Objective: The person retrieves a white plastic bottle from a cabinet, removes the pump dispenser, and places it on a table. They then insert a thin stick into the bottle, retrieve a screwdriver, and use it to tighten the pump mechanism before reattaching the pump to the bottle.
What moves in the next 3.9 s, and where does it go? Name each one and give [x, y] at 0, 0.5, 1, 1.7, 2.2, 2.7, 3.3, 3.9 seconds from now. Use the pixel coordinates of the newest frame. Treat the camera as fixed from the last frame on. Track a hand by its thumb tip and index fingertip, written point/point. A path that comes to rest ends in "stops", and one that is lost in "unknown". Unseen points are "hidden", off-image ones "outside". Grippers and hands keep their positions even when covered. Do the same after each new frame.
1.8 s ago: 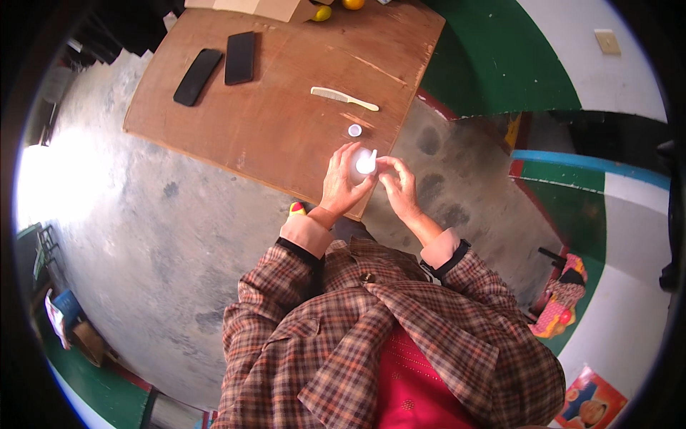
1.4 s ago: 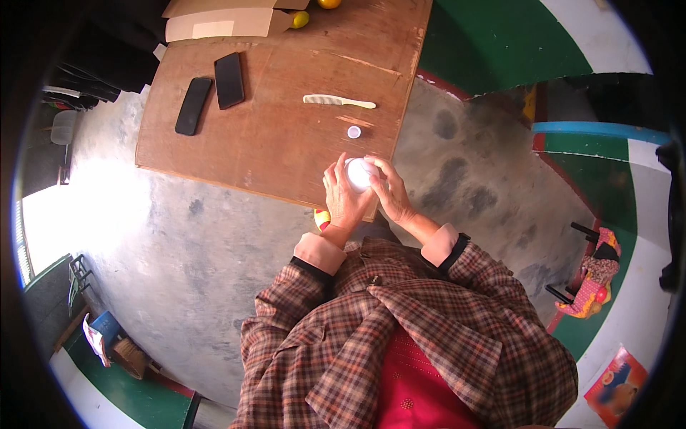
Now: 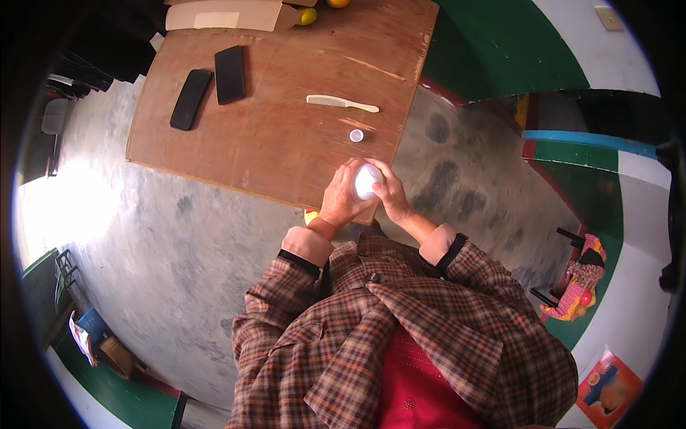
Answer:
left hand: [379, 196]/[364, 160] [382, 192]/[363, 159] [387, 190]/[371, 159] [387, 191]/[372, 160] [389, 191]/[374, 159] [390, 191]/[375, 159] [398, 189]/[393, 169] [401, 187]/[394, 169]
right hand: [372, 183]/[368, 161] [378, 175]/[369, 160] [391, 142]/[379, 149] [389, 180]/[402, 177] [395, 184]/[413, 181] [395, 184]/[410, 179] [397, 183]/[411, 181] [395, 170]/[400, 196]

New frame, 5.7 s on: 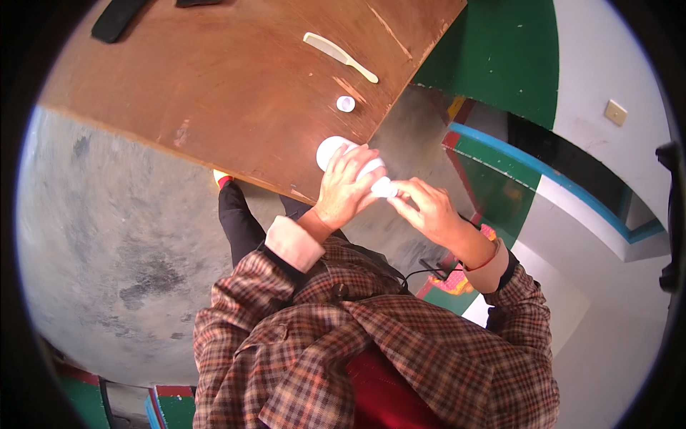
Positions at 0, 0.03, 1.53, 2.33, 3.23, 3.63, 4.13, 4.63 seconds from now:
white plastic pump bottle: [350, 165] [351, 165] [354, 161] [350, 155] [336, 170] [333, 175] [340, 184] [355, 208]
left hand: [379, 193]/[383, 170] [379, 195]/[382, 172] [376, 194]/[376, 159] [375, 176]/[369, 148] [305, 147]/[310, 128] [297, 154]/[312, 135] [306, 159]/[321, 139] [317, 167]/[340, 149]
right hand: [394, 199]/[394, 185] [393, 200]/[394, 187] [380, 190]/[388, 175] [342, 186]/[355, 129] [333, 200]/[341, 143] [331, 203]/[345, 150] [341, 218]/[340, 157] [384, 211]/[331, 201]

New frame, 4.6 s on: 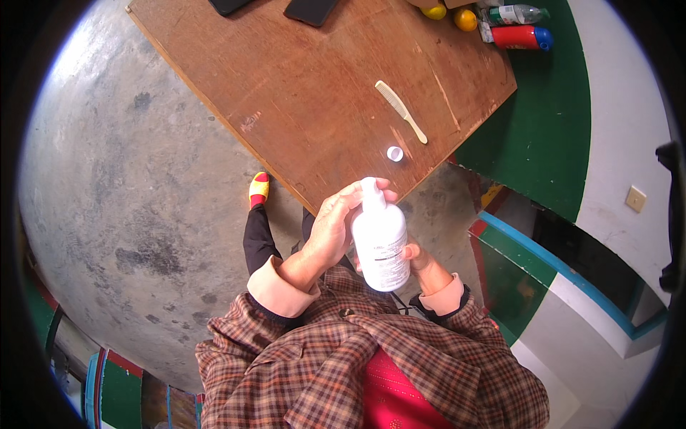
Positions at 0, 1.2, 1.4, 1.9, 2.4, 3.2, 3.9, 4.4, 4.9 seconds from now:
white plastic pump bottle: [381, 241] [358, 188] [362, 189] [361, 188] [362, 188] [362, 189] [359, 188] [355, 187] [360, 190]
left hand: [359, 191]/[382, 184] [374, 221]/[386, 192] [378, 220]/[382, 182] [387, 217]/[384, 181] [382, 219]/[391, 190] [396, 215]/[394, 198] [396, 218]/[398, 194] [394, 219]/[396, 188] [392, 218]/[396, 195]
right hand: [406, 251]/[358, 234] [366, 204]/[369, 167] [386, 208]/[378, 171] [389, 211]/[384, 172] [393, 211]/[392, 178] [398, 216]/[404, 235] [401, 221]/[411, 210] [391, 221]/[386, 211] [401, 220]/[414, 229]

